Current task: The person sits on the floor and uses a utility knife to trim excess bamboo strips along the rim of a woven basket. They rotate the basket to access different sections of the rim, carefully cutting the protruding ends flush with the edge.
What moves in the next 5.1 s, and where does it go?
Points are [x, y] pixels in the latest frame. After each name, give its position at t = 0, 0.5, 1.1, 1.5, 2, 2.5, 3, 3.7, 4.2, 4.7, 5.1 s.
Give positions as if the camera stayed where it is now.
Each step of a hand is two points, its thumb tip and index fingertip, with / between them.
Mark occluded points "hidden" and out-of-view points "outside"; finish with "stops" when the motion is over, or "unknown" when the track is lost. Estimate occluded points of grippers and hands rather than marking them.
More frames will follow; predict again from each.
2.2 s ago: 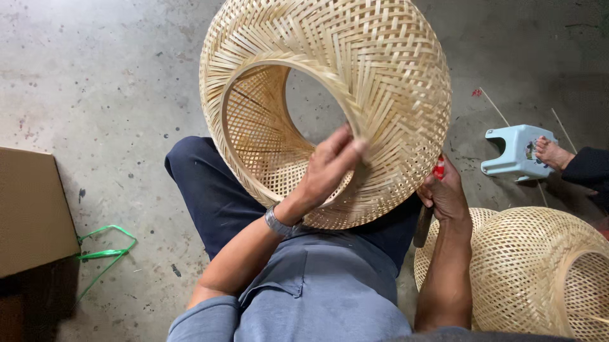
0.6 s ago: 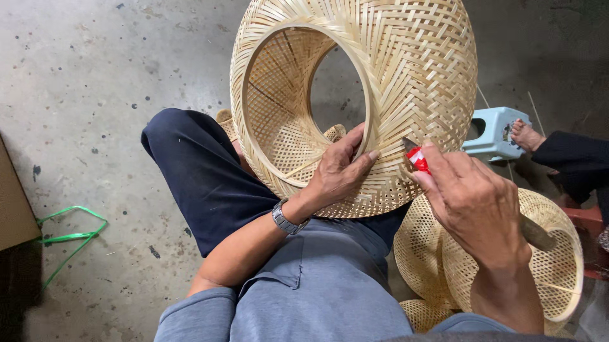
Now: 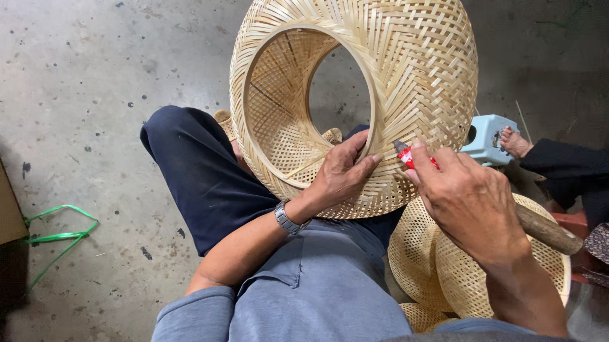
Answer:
round woven bamboo basket: [353, 95] [344, 95] [340, 97] [336, 97] [337, 98] [343, 99] [346, 94] stops
knife with red band and wooden handle: [476, 193] [472, 180] [484, 166] [466, 178] [478, 158] [452, 199] [440, 159] [446, 161] [443, 163] [449, 161] [456, 154]
left hand: [379, 157]/[386, 135] [378, 155]/[382, 127] [378, 154]/[382, 129] [374, 150]/[382, 134] [376, 146]/[377, 135] [363, 145]/[371, 129] [370, 149]/[379, 131] [367, 141]/[372, 117] [367, 141]/[371, 116] [365, 142]/[374, 124] [368, 145]/[371, 121]
right hand: [409, 176]/[419, 148] [404, 170]/[404, 149] [401, 156]/[395, 141] [394, 165]/[392, 141] [405, 146]/[390, 141] [404, 185]/[395, 152] [390, 166]/[378, 129] [393, 169]/[386, 137] [392, 168]/[382, 135] [401, 168]/[395, 126] [403, 162]/[394, 123]

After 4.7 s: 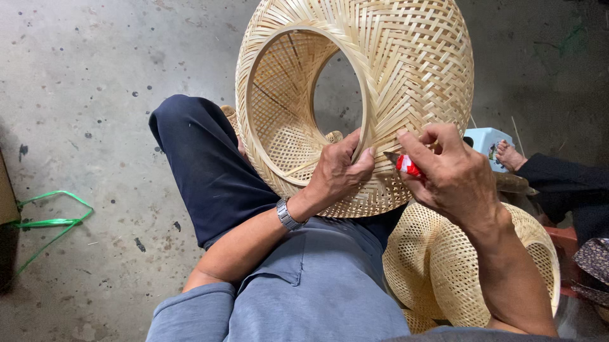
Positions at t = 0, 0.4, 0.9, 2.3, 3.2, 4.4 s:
round woven bamboo basket: [354, 95] [354, 98] [355, 97] [370, 103] [358, 99] [358, 100]
knife with red band and wooden handle: [452, 173] [459, 167] [456, 160] [491, 173] [462, 209] [475, 209]
left hand: [371, 149]/[380, 131] [373, 152]/[378, 128] [376, 155]/[379, 125] [387, 157]/[388, 115] [372, 158]/[377, 125] [373, 175]/[378, 134]
right hand: [403, 176]/[401, 135] [406, 170]/[401, 131] [401, 162]/[399, 135] [455, 149]/[502, 102] [436, 184]/[452, 147] [406, 188]/[417, 182]

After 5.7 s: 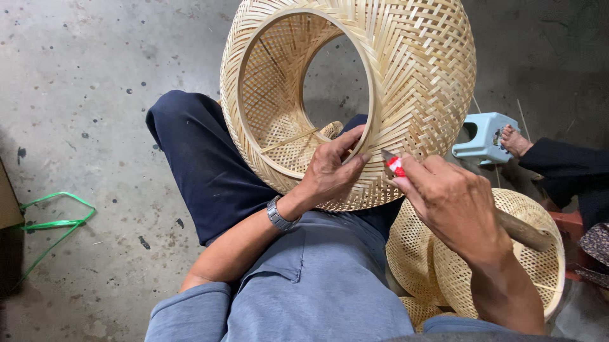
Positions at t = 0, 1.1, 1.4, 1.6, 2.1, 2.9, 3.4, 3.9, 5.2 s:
knife with red band and wooden handle: [462, 197] [496, 201] [492, 202] [486, 205] [471, 204] [440, 207] [489, 184] [475, 181] [457, 176]
left hand: [368, 156]/[372, 126] [388, 158]/[392, 138] [389, 160]/[394, 137] [391, 160]/[396, 133] [389, 156]/[395, 131] [377, 153]/[387, 128] [384, 143]/[388, 133] [382, 143]/[387, 128] [383, 182]/[395, 148]
right hand: [396, 186]/[404, 165] [428, 173]/[441, 141] [425, 174]/[435, 143] [415, 177]/[426, 145] [405, 176]/[412, 144] [388, 180]/[400, 152] [452, 150]/[489, 128] [440, 150]/[474, 118] [405, 156]/[507, 122]

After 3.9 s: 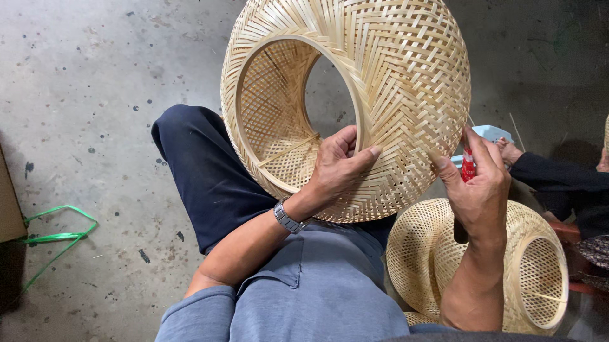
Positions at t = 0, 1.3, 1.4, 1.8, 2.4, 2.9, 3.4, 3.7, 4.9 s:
round woven bamboo basket: [345, 100] [343, 89] [343, 88] [344, 91] [343, 91] [340, 89] [344, 90] [339, 85] [356, 19]
knife with red band and wooden handle: [465, 185] [449, 181] [449, 178] [456, 184] [444, 144] [434, 141] [450, 151] [475, 191] hidden
left hand: [376, 150]/[381, 135] [378, 188]/[388, 155] [378, 188]/[388, 155] [377, 194]/[389, 165] [380, 197]/[392, 165] [379, 194]/[391, 165] [381, 197]/[394, 165] [372, 178]/[382, 141] [216, 64]/[277, 36]
right hand: [431, 155]/[462, 125] [398, 162]/[494, 128] [396, 160]/[483, 124] [406, 165]/[480, 126] [409, 120]/[469, 74] [404, 121]/[462, 68] [413, 120]/[472, 77] [477, 148]/[476, 143] [427, 104]/[403, 106]

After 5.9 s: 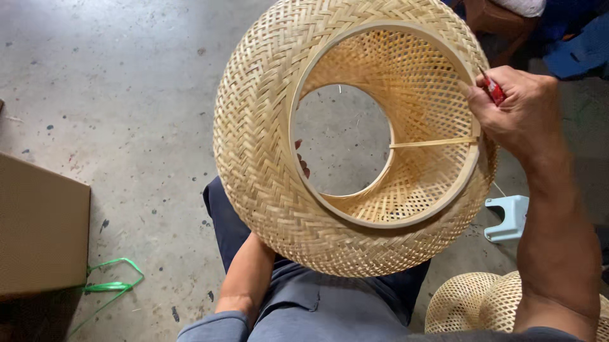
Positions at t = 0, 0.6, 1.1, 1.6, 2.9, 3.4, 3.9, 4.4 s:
round woven bamboo basket: [355, 131] [409, 144] [411, 155] [412, 150] [400, 131] [388, 115] [355, 110] [344, 113]
knife with red band and wooden handle: [504, 106] [505, 101] hidden hidden [525, 219] [469, 229] [428, 233] [423, 250]
left hand: [275, 152]/[296, 142] [298, 162]/[312, 159] [300, 164]/[316, 162] [301, 166]/[315, 165] [369, 90]/[422, 100] [353, 93]/[404, 105] [339, 105]/[384, 118] [381, 154]/[377, 140]
right hand: [465, 84]/[479, 85] [479, 96]/[482, 108] unknown

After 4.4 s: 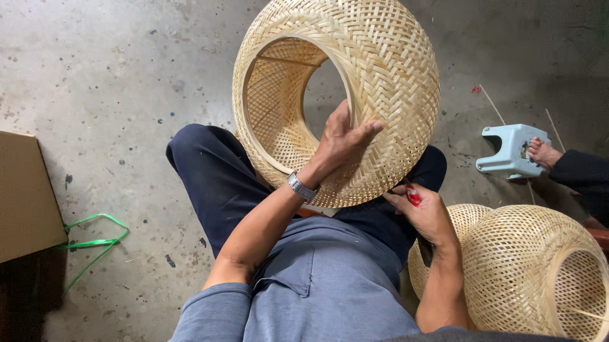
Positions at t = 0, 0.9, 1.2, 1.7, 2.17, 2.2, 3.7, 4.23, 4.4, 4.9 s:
round woven bamboo basket: [336, 99] [305, 79] [309, 84] [301, 65] [266, 23] [263, 19] [286, 37] stops
knife with red band and wooden handle: [421, 219] [414, 233] [416, 236] [423, 228] [429, 217] [430, 216] [425, 245] [562, 306] [554, 309] outside
round woven bamboo basket: [538, 277] [538, 277] [538, 277] [538, 277] [538, 277] [538, 277] [538, 277] [606, 301] [584, 297] [605, 280]
left hand: [379, 122]/[374, 103] [381, 158]/[372, 142] [375, 156]/[365, 141] [342, 124]/[338, 121] [312, 91]/[305, 94] [310, 88]/[302, 91] [307, 177]/[310, 160] [309, 175]/[307, 154] [308, 176]/[306, 154] [301, 167]/[298, 148]
right hand: [392, 195]/[393, 193] [408, 193]/[395, 196] [413, 197]/[400, 200] [419, 199]/[402, 198] [402, 190]/[392, 188] [401, 190]/[391, 187] [406, 219]/[404, 201] [551, 269]/[567, 282] [545, 280]/[542, 292] [607, 263]/[598, 282]

